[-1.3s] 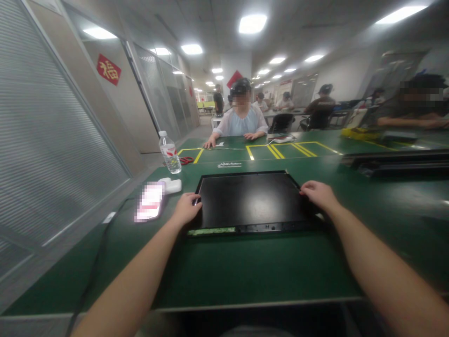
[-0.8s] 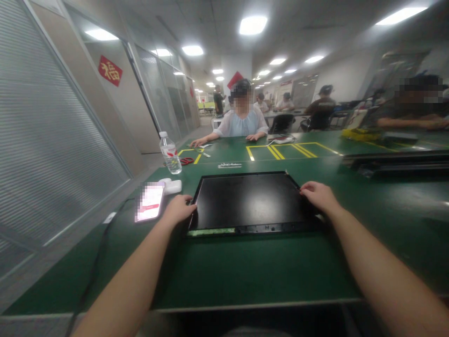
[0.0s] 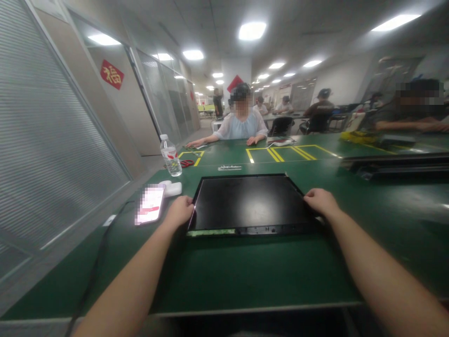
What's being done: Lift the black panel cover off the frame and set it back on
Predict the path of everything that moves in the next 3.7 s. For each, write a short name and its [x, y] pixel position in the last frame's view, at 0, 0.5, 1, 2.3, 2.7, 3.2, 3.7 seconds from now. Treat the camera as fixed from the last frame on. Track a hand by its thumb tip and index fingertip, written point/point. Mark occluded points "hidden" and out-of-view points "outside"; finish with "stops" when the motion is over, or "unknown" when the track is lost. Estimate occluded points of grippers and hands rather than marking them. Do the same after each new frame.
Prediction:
flat black panel cover: [249, 201] [248, 199] [247, 198] [246, 198] [247, 197] [246, 193] [247, 189]
left hand: [192, 207]/[192, 208] [195, 201]/[191, 200] [196, 199]/[192, 194] [203, 200]/[201, 197] [198, 201]/[200, 197] [202, 194]/[201, 187] [202, 192]/[201, 184]
right hand: [307, 200]/[305, 201] [307, 200]/[304, 200] [306, 200]/[305, 201] [307, 199]/[305, 201] [305, 198]/[304, 201] [305, 195]/[301, 192] [299, 192]/[297, 190]

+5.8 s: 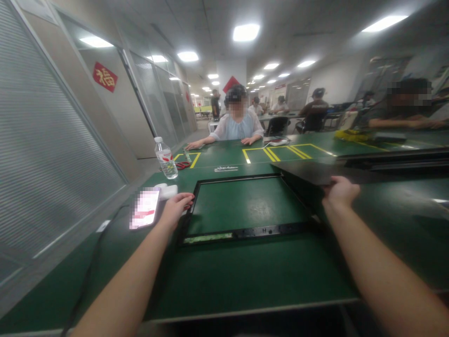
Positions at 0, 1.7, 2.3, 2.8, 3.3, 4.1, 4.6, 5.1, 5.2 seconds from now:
flat black panel cover: [324, 175] hidden hidden [277, 173] [247, 186] [235, 190] [238, 193] [242, 196] [242, 197]
left hand: [195, 198]/[193, 197] [196, 199]/[194, 198] [196, 199]/[194, 198] [195, 197]/[191, 196] [185, 192]/[188, 191] [183, 192]/[184, 187] [189, 195]/[188, 189] [196, 200]/[194, 193] [197, 200]/[194, 193]

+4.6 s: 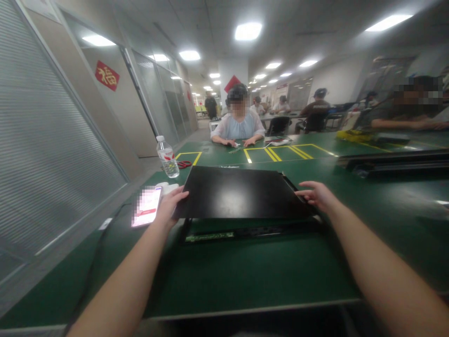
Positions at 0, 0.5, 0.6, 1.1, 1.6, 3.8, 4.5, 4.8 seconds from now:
flat black panel cover: [239, 192] [243, 195] [244, 196] [245, 197] [245, 198] stops
left hand: [190, 194]/[189, 188] [198, 199]/[195, 192] [198, 199]/[196, 192] [200, 200]/[197, 194] [203, 202]/[198, 196] [199, 206]/[199, 204] stops
right hand: [302, 185]/[298, 184] [303, 185]/[302, 186] [303, 185]/[302, 186] [300, 187]/[300, 189] [297, 191]/[299, 194] [303, 195]/[300, 193] [297, 197]/[294, 195] [299, 197]/[294, 194]

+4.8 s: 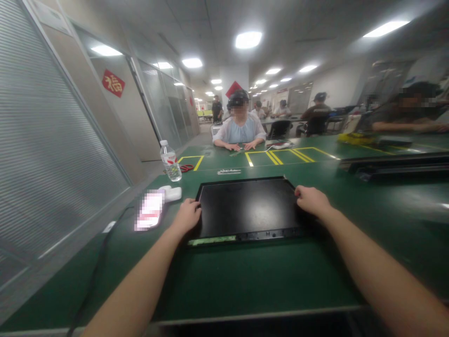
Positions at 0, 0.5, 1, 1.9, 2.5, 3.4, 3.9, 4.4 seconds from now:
flat black panel cover: [248, 205] [248, 205] [245, 204] [245, 200] [246, 198] [250, 186] [285, 173] hidden
left hand: [199, 208]/[201, 206] [195, 208]/[192, 209] [194, 202]/[194, 203] [200, 200]/[200, 195] [201, 200]/[197, 192] [196, 194]/[193, 184] [193, 205]/[191, 201] [191, 212]/[194, 206]
right hand: [301, 201]/[296, 197] [302, 201]/[296, 197] [304, 201]/[299, 198] [302, 201]/[299, 199] [302, 200]/[298, 198] [306, 186]/[300, 184] [323, 182]/[328, 178] unknown

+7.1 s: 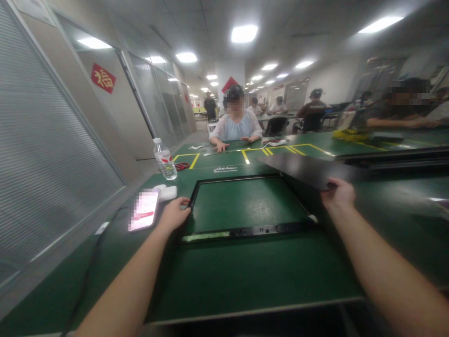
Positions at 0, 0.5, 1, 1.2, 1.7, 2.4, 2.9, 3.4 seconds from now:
left hand: [189, 209]/[191, 204] [184, 192]/[188, 191] [182, 195]/[184, 187] [181, 194]/[183, 183] [181, 199]/[185, 183] [182, 200]/[185, 186] [189, 205]/[192, 191] [192, 206]/[194, 194]

